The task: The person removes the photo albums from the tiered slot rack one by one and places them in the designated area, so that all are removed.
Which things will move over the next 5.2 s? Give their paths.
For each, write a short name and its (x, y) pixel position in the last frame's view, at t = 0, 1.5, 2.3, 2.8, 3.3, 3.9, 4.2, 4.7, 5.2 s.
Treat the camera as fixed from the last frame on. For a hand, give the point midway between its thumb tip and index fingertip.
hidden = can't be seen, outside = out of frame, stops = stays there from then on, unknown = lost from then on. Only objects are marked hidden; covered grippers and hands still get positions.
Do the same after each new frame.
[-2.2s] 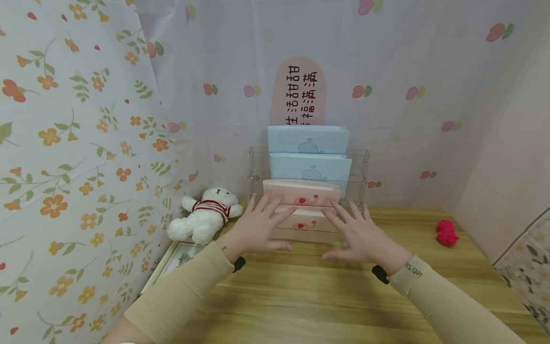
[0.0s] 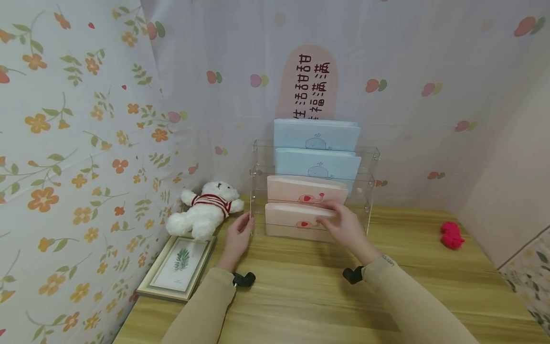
pink elephant photo album: (302, 223) (298, 216) (303, 253) (305, 262) (304, 269) stops
right hand: (322, 212) (322, 210) (325, 240) (325, 245) (323, 250) (321, 253) (322, 254) (323, 257) (328, 226)

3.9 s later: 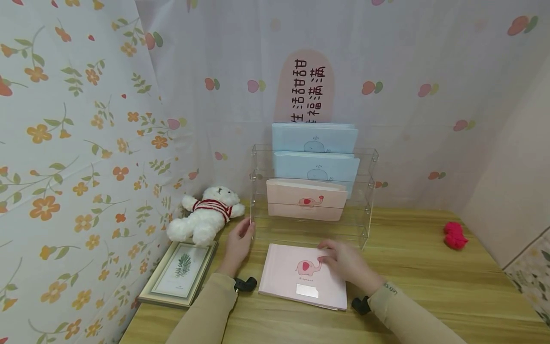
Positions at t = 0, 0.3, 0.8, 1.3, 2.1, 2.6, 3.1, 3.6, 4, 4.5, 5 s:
pink elephant photo album: (306, 200) (306, 200) (306, 200) (306, 200) (306, 200) (305, 200) (302, 202) (302, 192) (303, 202) (304, 238) (299, 279)
right hand: (322, 256) (323, 257) (325, 260) (328, 228) (330, 186) (325, 191) (323, 194) (328, 185) (330, 196) (332, 230) (325, 264)

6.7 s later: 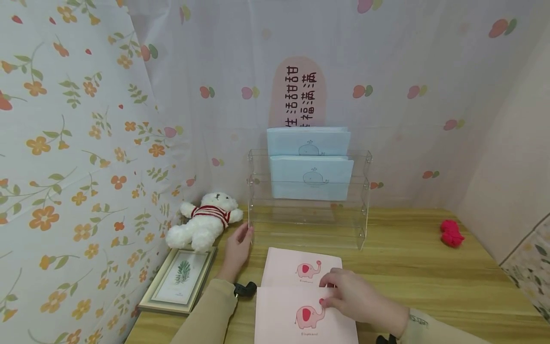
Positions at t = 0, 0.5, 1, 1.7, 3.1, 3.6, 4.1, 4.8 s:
right hand: (323, 301) (325, 303) (325, 304) (325, 302) (350, 167) (342, 161) (332, 162) (332, 166)

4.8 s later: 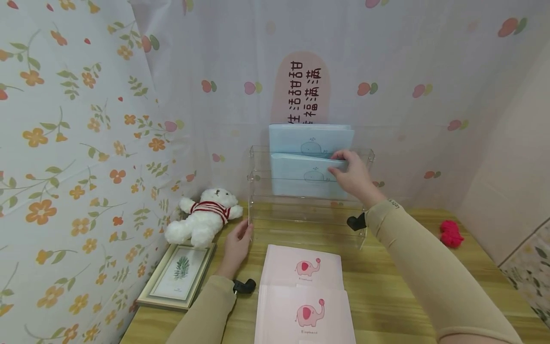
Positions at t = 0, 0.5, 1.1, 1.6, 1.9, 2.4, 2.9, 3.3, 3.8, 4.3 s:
blue whale photo album: (311, 176) (311, 177) (311, 176) (311, 171) (319, 158) (337, 181) (358, 220) (373, 250) (395, 267) (398, 266)
right hand: (334, 164) (335, 166) (335, 165) (339, 160) (352, 149) (373, 170) (390, 209) (404, 237) (422, 249) (427, 253)

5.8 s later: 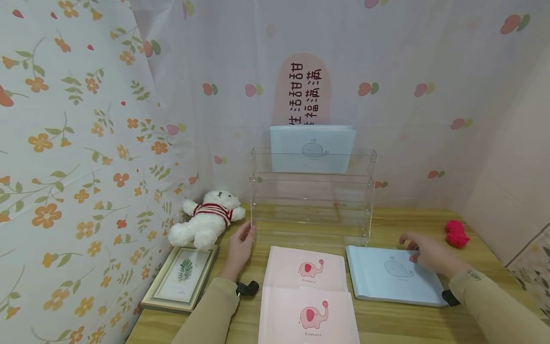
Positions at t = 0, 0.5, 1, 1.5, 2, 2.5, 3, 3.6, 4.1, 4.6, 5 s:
blue whale photo album: (312, 149) (312, 149) (312, 149) (312, 149) (312, 149) (305, 148) (304, 147) (334, 135) (368, 177) (382, 231) (387, 266)
right hand: (411, 254) (405, 239) (385, 168) (352, 127) (331, 122) (331, 131) (332, 130) (371, 116) (402, 162) (411, 213) (414, 245)

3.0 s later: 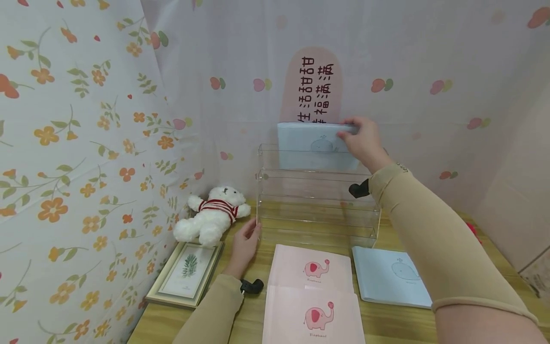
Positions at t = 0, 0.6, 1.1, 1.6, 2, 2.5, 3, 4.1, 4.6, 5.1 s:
blue whale photo album: (318, 146) (351, 133) (383, 179) (394, 234) (398, 271) (405, 287) (414, 307) (418, 316) (419, 319) (419, 322)
right hand: (343, 128) (385, 114) (416, 163) (424, 216) (426, 249) (436, 268) (435, 277) (434, 283) (434, 292) (433, 295)

